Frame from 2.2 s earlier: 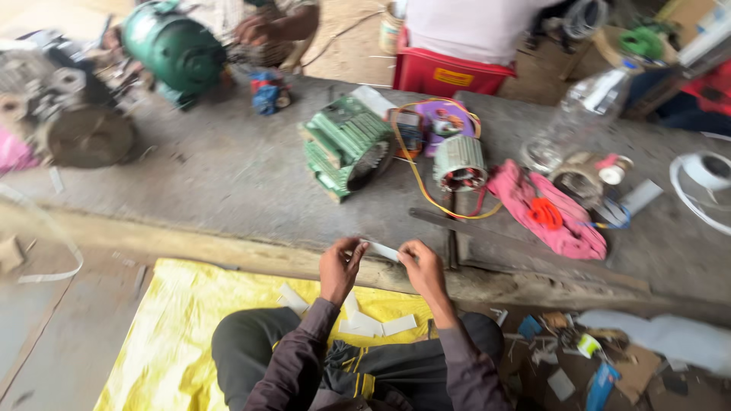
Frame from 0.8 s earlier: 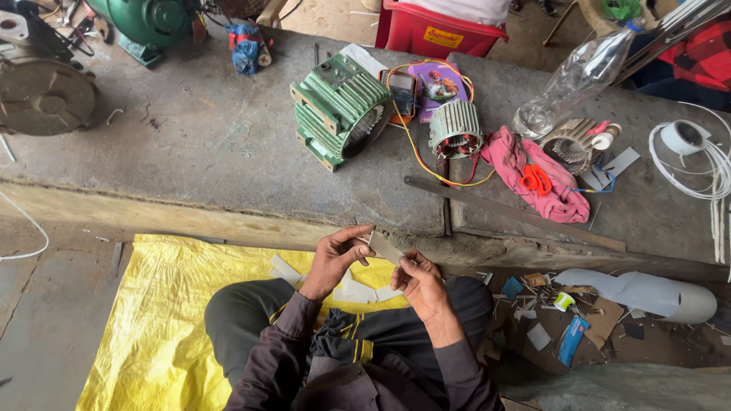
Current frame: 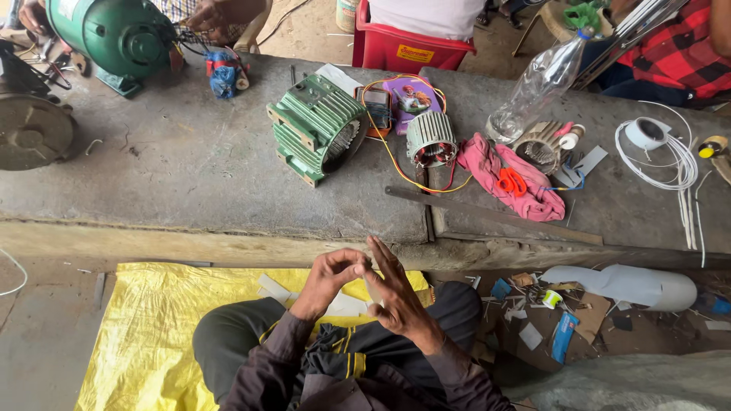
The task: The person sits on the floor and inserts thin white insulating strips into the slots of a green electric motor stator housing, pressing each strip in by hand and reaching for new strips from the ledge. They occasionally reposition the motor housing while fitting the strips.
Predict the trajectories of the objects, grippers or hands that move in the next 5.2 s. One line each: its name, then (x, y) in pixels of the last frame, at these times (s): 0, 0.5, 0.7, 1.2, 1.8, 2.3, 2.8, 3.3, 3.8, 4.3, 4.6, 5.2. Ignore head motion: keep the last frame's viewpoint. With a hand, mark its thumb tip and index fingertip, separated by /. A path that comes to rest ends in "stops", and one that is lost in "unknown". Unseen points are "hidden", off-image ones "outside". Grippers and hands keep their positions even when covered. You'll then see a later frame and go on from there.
white insulating strip: (372, 288) (359, 287) (358, 302) (362, 284) (356, 291) (358, 291) (362, 295) (363, 300) (365, 297) (366, 279) (371, 272) (378, 277)
left hand: (362, 269)/(366, 263) (343, 270)/(350, 261) (345, 280)/(349, 276) (347, 270)/(353, 267) (347, 270)/(353, 265) (348, 272)/(352, 271) (349, 277)/(356, 272) (349, 280)/(352, 277) (353, 278)/(357, 276) (349, 276)/(353, 261) (355, 283)/(357, 260) (362, 285)/(363, 263)
right hand: (371, 310)/(359, 257) (362, 311)/(347, 264) (356, 323)/(346, 278) (365, 308)/(351, 267) (356, 313)/(349, 267) (352, 320)/(353, 272) (371, 317)/(347, 272) (360, 328)/(351, 278) (372, 323)/(351, 279) (368, 300)/(373, 262) (359, 286)/(370, 256) (370, 286)/(377, 261)

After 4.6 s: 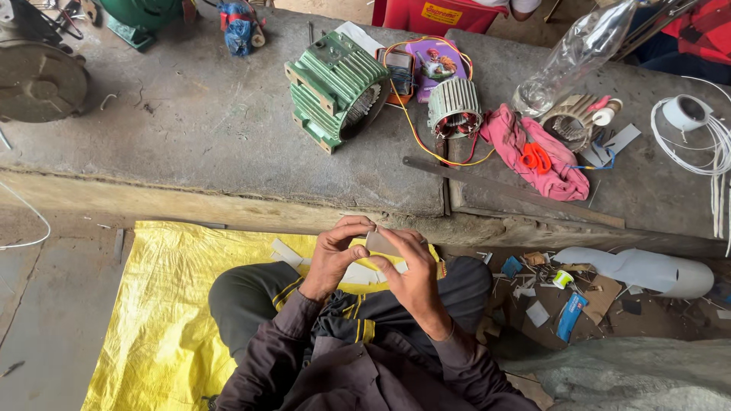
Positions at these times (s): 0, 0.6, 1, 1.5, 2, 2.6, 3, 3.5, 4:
white insulating strip: (383, 243) (389, 248) (382, 255) (357, 278) (349, 349) (360, 281) (364, 281) (352, 279) (353, 281)
left hand: (366, 253)/(369, 231) (373, 256)/(375, 234) (365, 253)/(370, 237) (343, 258)/(349, 250) (343, 314)/(347, 302) (344, 270)/(350, 259) (347, 269)/(351, 259) (337, 264)/(344, 254) (335, 261)/(345, 252)
right hand: (370, 256)/(382, 228) (381, 257)/(389, 233) (369, 270)/(373, 245) (353, 307)/(350, 256) (368, 382)/(355, 326) (348, 295)/(350, 265) (351, 292)/(350, 267) (436, 257)/(454, 213) (355, 308)/(337, 251)

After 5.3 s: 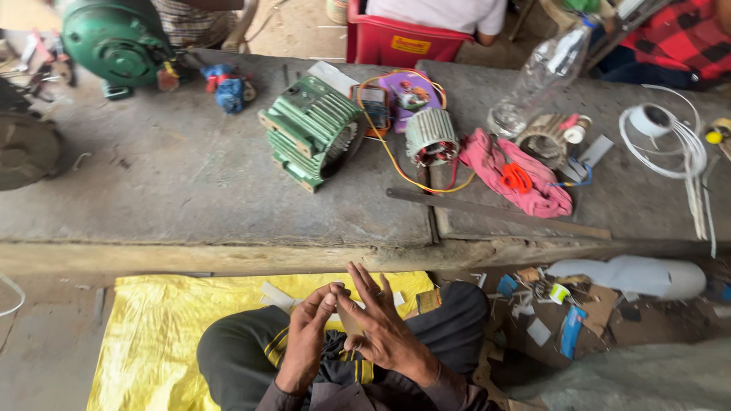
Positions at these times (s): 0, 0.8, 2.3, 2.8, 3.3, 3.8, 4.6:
white insulating strip: (348, 316) (345, 305) (344, 311) (348, 297) (354, 292) (359, 284) (357, 279)
left hand: (331, 296)/(342, 288) (327, 292)/(335, 279) (326, 291)/(336, 286) (325, 290)/(332, 276) (336, 290)/(340, 277) (343, 284)/(346, 274) (348, 281)/(345, 271)
right hand: (347, 349)/(333, 290) (362, 346)/(352, 274) (345, 359)/(338, 286) (341, 310)/(353, 267) (342, 301)/(348, 276) (350, 291)/(354, 269) (353, 285)/(354, 268)

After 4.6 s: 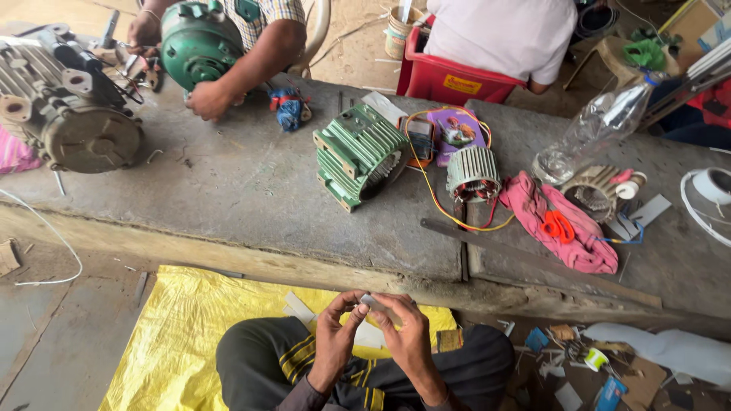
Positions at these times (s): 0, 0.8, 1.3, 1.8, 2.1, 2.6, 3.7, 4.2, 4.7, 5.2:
white insulating strip: (377, 306) (380, 308) (375, 308) (376, 310) (378, 313) (377, 318) (380, 224) (356, 210) (352, 211) (350, 212)
left hand: (367, 307)/(365, 297) (367, 308)/(370, 293) (365, 308)/(365, 304) (371, 309)/(370, 305) (367, 308)/(368, 303) (364, 309)/(369, 304) (316, 224)/(314, 214) (293, 231)/(289, 223) stops
right hand: (371, 312)/(376, 295) (377, 311)/(379, 297) (372, 316)/(374, 300) (374, 319)/(373, 304) (367, 328)/(369, 302) (372, 341)/(366, 304) (379, 224)/(381, 218) (352, 206)/(355, 204) (346, 206)/(348, 204) (343, 208)/(348, 205)

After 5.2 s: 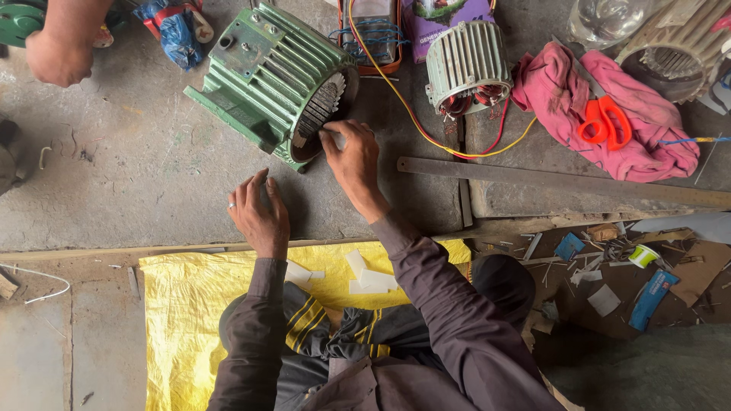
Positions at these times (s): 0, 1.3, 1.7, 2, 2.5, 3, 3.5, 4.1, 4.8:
white insulating strip: (332, 137) (380, 183) (398, 215) (396, 235) (390, 253) (384, 238) (334, 159) (304, 156) (304, 161)
left hand: (270, 181)/(265, 172) (293, 172)/(287, 164) (316, 185)/(315, 175) (368, 231)/(379, 210) (376, 239)/(383, 226) (366, 233)/(370, 222) (302, 182)/(301, 171) (289, 196)/(291, 189) (292, 199)/(293, 190)
right hand: (323, 135)/(328, 129) (372, 201)/(387, 166) (412, 224)/(411, 207) (409, 243)/(407, 229) (376, 284)/(377, 235) (372, 245)/(378, 223) (334, 162)/(334, 153) (298, 154)/(300, 150) (297, 167)/(304, 147)

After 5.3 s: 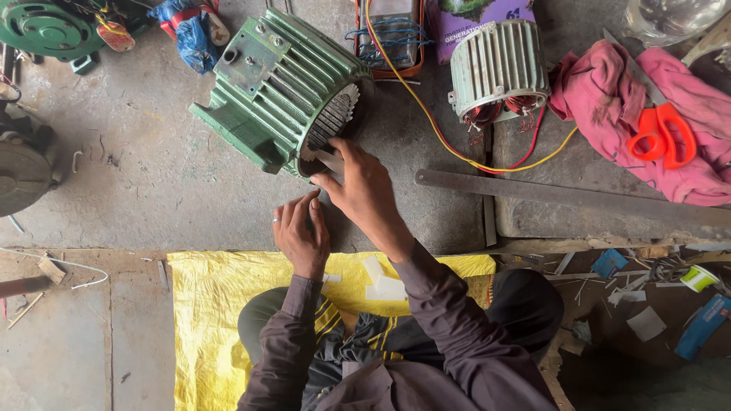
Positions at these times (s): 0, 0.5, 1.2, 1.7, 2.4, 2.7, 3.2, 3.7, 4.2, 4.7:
left hand: (313, 199)/(315, 190) (316, 200)/(318, 192) (317, 200)/(319, 192) (317, 202)/(318, 193) (315, 202)/(318, 194) (311, 203)/(315, 195) (254, 195)/(267, 185) (206, 150)/(217, 137) (187, 175)/(192, 153) (198, 172)/(202, 155)
right hand: (316, 173)/(333, 145) (329, 166)/(336, 158) (333, 162)/(336, 158) (332, 164)/(337, 160) (324, 163)/(328, 156) (324, 166)/(330, 157) (321, 166)/(324, 156) (306, 177)/(317, 172) (294, 175)/(311, 175) (295, 175)/(311, 175)

